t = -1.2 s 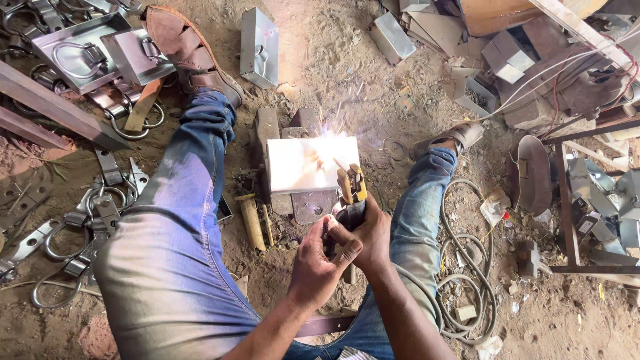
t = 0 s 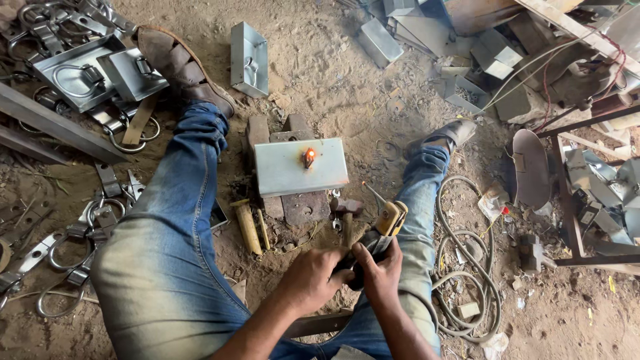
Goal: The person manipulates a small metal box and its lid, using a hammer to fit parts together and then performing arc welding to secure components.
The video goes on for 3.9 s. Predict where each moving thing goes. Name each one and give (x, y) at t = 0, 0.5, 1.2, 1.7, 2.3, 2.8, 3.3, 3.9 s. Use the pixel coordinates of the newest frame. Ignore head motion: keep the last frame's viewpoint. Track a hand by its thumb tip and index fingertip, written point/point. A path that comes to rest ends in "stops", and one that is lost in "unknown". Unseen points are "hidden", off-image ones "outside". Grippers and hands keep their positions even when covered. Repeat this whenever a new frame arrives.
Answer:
left hand: (352, 276)/(348, 260) (351, 277)/(344, 266) (342, 283)/(333, 277) (344, 280)/(335, 273) (280, 254)/(305, 253) (260, 252)/(276, 244) (255, 250)/(286, 245) (266, 251)/(283, 240)
right hand: (356, 246)/(367, 238) (351, 255)/(359, 245) (357, 246)/(362, 241) (354, 243)/(358, 241) (379, 246)/(365, 245) (365, 242)/(356, 242) stops

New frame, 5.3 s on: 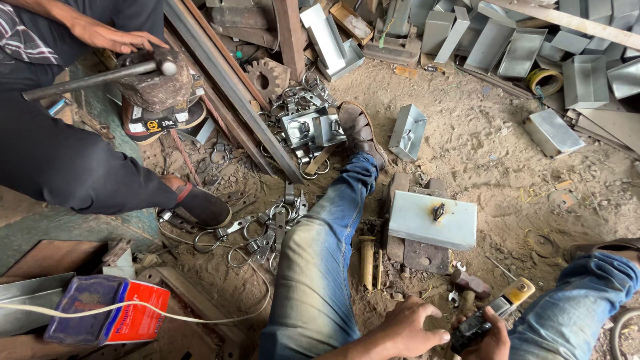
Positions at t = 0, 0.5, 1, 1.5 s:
left hand: (446, 340)/(434, 318) (449, 332)/(440, 311) (331, 240)/(335, 234) (276, 245)/(278, 231)

